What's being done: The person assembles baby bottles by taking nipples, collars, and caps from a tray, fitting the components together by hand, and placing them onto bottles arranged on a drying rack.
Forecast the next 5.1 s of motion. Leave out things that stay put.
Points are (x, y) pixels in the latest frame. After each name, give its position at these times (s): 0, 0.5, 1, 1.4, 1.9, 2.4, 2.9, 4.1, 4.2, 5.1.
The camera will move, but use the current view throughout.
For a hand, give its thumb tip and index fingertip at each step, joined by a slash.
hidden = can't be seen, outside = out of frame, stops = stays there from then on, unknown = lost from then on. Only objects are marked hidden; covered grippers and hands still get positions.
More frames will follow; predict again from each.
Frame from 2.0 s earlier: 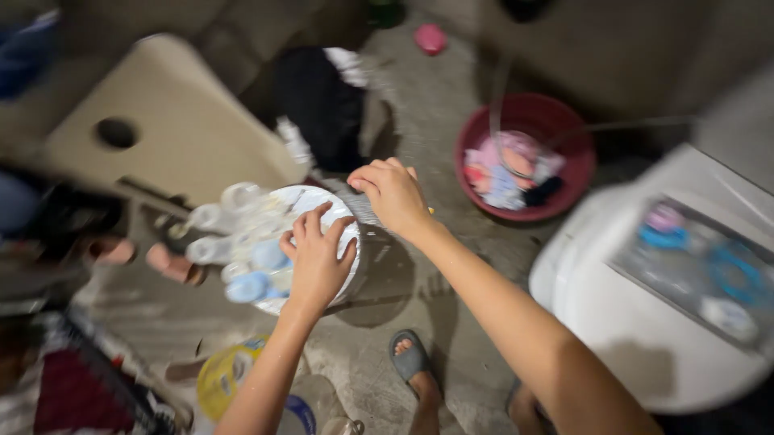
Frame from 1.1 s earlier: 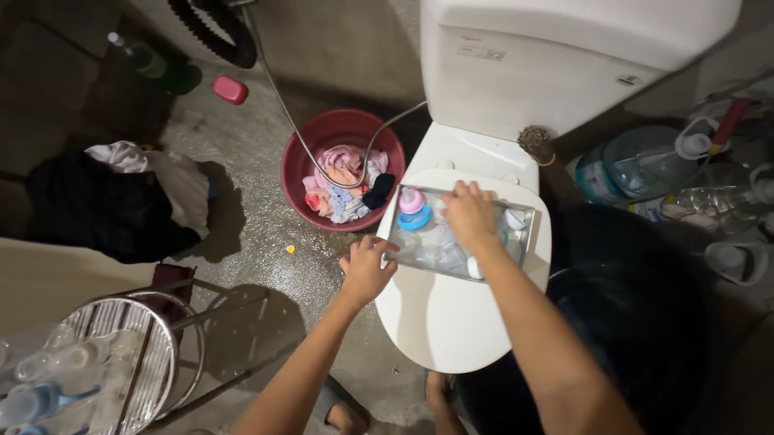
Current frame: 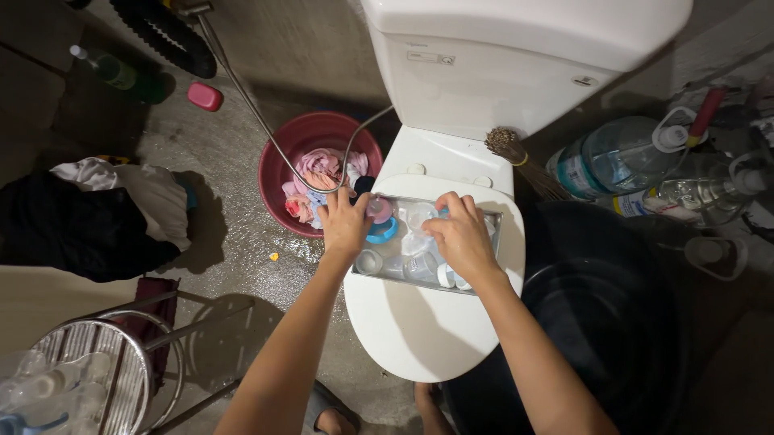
pink collar with nipple: (379, 210) (390, 214) (386, 226) (410, 218) (401, 228) (392, 235) (395, 239) (394, 231) (392, 235) (166, 347)
small clear bottle cap: hidden hidden hidden hidden hidden hidden hidden (404, 223) (402, 227) (225, 301)
blue handle ring: (443, 214) (444, 230) (448, 230) (446, 234) (444, 239) stops
left hand: (369, 219)/(369, 198) (387, 219)/(390, 202) (378, 220)/(378, 213) (400, 218)/(393, 218) (397, 229)/(395, 220) (403, 240)/(383, 224) (400, 253)/(386, 218) (403, 255)/(389, 198) (403, 258)/(384, 196) (243, 336)/(213, 311)
right hand: (435, 235)/(425, 232) (428, 239)/(436, 233) (432, 235)/(435, 199) (431, 230)/(415, 194) (443, 215)/(429, 203) (441, 228)/(427, 196) (432, 244)/(424, 209) (393, 247)/(403, 212) (400, 248)/(409, 220) (228, 339)/(221, 300)

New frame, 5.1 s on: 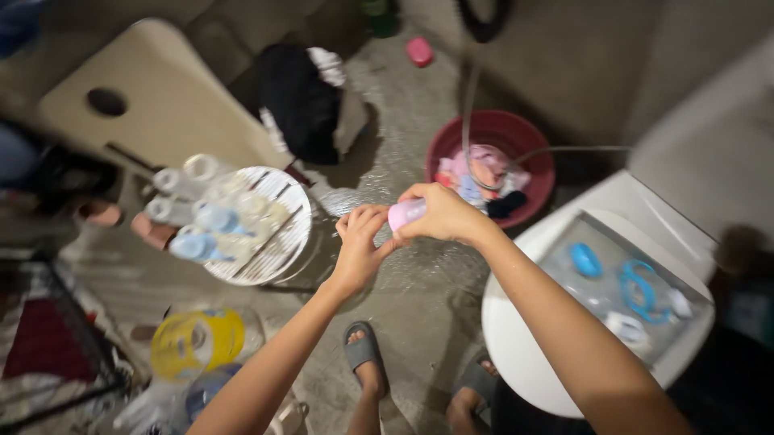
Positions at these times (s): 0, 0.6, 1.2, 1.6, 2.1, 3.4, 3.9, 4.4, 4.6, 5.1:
pink collar with nipple: (398, 217) (256, 192) (257, 183) (282, 180) (327, 155) (393, 191) (340, 184) (298, 193) (270, 177) (274, 192)
small clear bottle cap: (414, 211) (264, 185) (264, 177) (289, 177) (334, 155) (408, 189) (355, 180) (313, 190) (284, 171) (288, 187)
clear baby bottle: hidden (199, 196) (232, 203) (242, 203) (261, 157) (341, 181) (304, 186) (245, 194) (236, 194) (218, 200)
left hand: (406, 247)/(396, 214) (232, 235)/(203, 210) (222, 203)/(231, 196) (240, 202)/(243, 198) (256, 160)/(247, 138) (324, 186)/(353, 169) (304, 211)/(322, 168) (256, 222)/(275, 171) (238, 209)/(263, 185) (225, 220)/(253, 189)
right hand: (404, 242)/(404, 209) (257, 210)/(263, 184) (257, 196)/(262, 183) (278, 198)/(289, 178) (322, 152)/(328, 148) (392, 206)/(393, 179) (348, 205)/(343, 168) (307, 183)/(309, 201) (289, 199)/(273, 165) (271, 166)/(288, 207)

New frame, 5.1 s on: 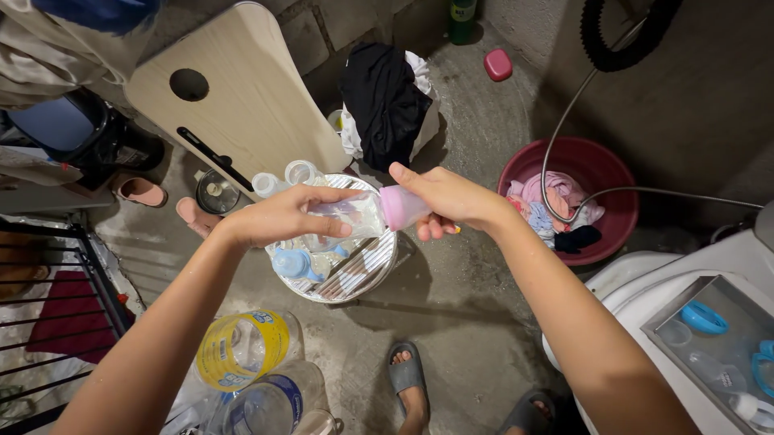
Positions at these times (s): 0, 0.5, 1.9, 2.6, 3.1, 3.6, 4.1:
pink collar with nipple: (393, 208) (377, 177) (318, 199) (302, 186) stops
small clear bottle cap: (414, 205) (395, 173) hidden (304, 184) stops
clear baby bottle: (351, 215) (334, 184) (297, 203) (308, 170) stops
blue collar with nipple: (703, 319) (703, 319) (703, 319) (703, 319) (703, 319) (696, 281) (683, 283)
blue handle ring: (764, 369) (764, 369) (764, 369) (764, 369) (709, 309) (745, 316) (760, 317)
left hand: (344, 233)/(364, 199) (336, 215)/(349, 159) (302, 224)/(303, 200) (525, 282)/(539, 263) (602, 286)/(612, 274) (624, 277)/(617, 267) (599, 271)/(597, 273)
right hand: (393, 179)/(394, 222) (374, 181)/(374, 174) (325, 207)/(323, 181) (574, 242)/(579, 231) (685, 325)/(686, 318) (720, 320)/(707, 318) (733, 317)/(716, 312)

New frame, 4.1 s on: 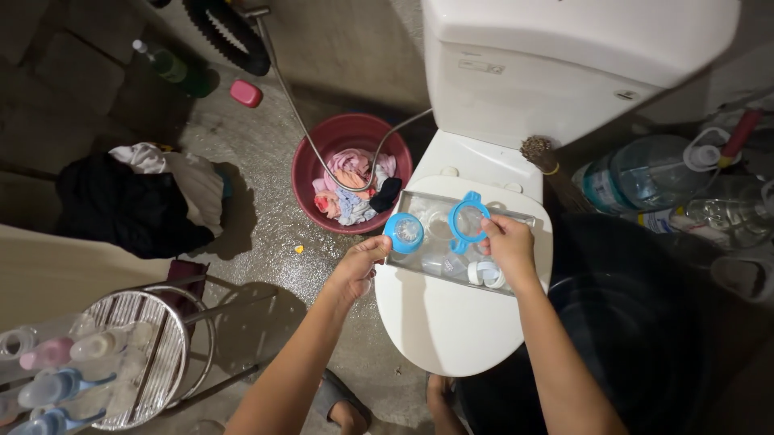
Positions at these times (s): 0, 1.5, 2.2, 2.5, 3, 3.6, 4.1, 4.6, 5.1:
blue collar with nipple: (404, 232) outside outside outside outside outside outside outside outside
blue handle ring: (469, 221) outside (24, 318) (18, 315) (56, 302) (29, 341) (54, 338) (43, 344) (51, 337)
wide-neck clear bottle: (18, 357) (18, 357) (18, 357) (18, 357) (18, 357) (47, 340) (71, 335) (62, 341) (70, 333)
left hand: (389, 242)/(391, 243) outside (16, 350)/(24, 348) (16, 328)/(33, 322) (56, 308)/(78, 298) (31, 327)/(41, 319) (26, 331)/(37, 325) (33, 321)/(44, 318) (32, 309)/(50, 302)
right hand: (481, 220)/(475, 221) (84, 320)/(15, 298) (65, 297)/(84, 282) (65, 290)/(77, 287) (91, 280)/(110, 270) (101, 337)/(64, 299) (120, 337)/(86, 301) (108, 345)/(75, 311) (109, 339)/(80, 300)

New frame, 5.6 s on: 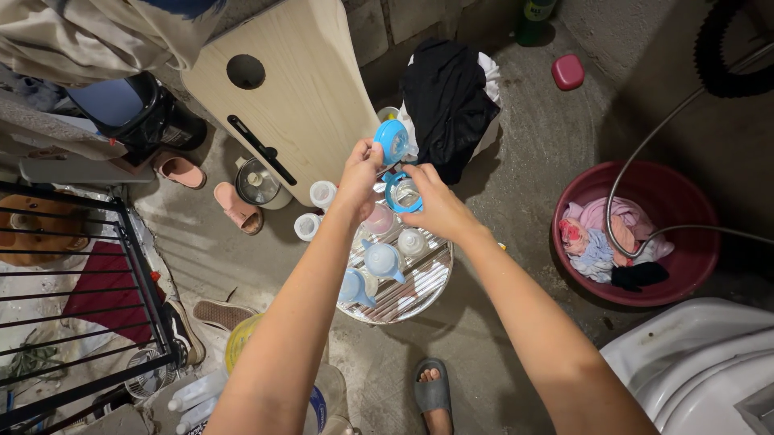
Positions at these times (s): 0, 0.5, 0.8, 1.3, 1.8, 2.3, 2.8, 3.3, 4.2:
blue collar with nipple: (392, 143) (396, 145) (400, 150) (403, 138) (573, 181) (700, 332) (692, 326) (698, 327) (762, 357)
blue handle ring: (404, 193) (404, 193) (404, 196) (418, 201) stops
wide-neck clear bottle: (406, 197) (405, 197) (406, 199) (416, 203) (424, 198) stops
left hand: (378, 142)/(386, 145) (383, 145)/(389, 146) (388, 150)/(393, 149) (387, 141)/(388, 139) (547, 175)/(541, 176) (673, 317)/(671, 322) (662, 314)/(659, 318) (668, 315)/(665, 322) (714, 344)/(705, 339)
right hand: (404, 220)/(405, 170) (404, 219)/(405, 170) (407, 223)/(405, 172) (416, 223)/(423, 162) (605, 227)/(586, 199) (755, 394)/outside (728, 385)/(756, 365) (707, 385)/(737, 344) (755, 387)/outside

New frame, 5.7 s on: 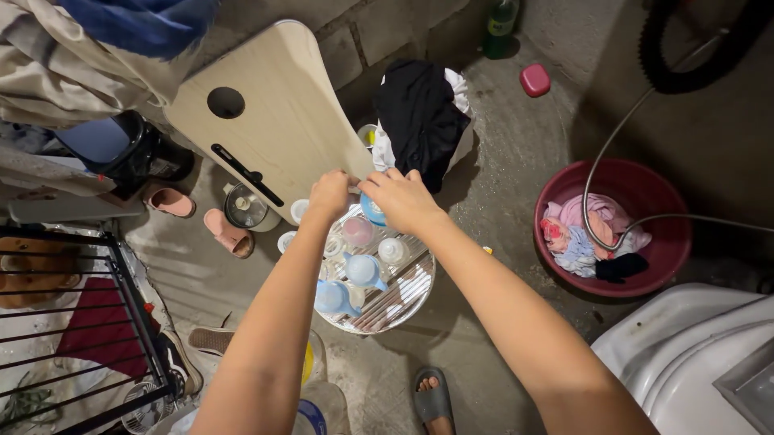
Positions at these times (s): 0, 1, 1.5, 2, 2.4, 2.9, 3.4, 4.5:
blue collar with nipple: (373, 208) (370, 208) (370, 203) (386, 194) stops
clear silicone nipple: hidden hidden hidden hidden hidden (719, 357) outside outside
left hand: (357, 201)/(360, 184) (353, 203)/(357, 196) (352, 209)/(355, 199) (359, 183)/(371, 169) (514, 228)/(516, 212) (677, 369)/(686, 360) (741, 359)/(762, 353) (761, 378)/outside
right hand: (390, 215)/(364, 187) (368, 225)/(389, 189) (362, 221)/(382, 183) (375, 195)/(394, 155) (535, 227)/(539, 212) (708, 390)/(719, 394) outside outside

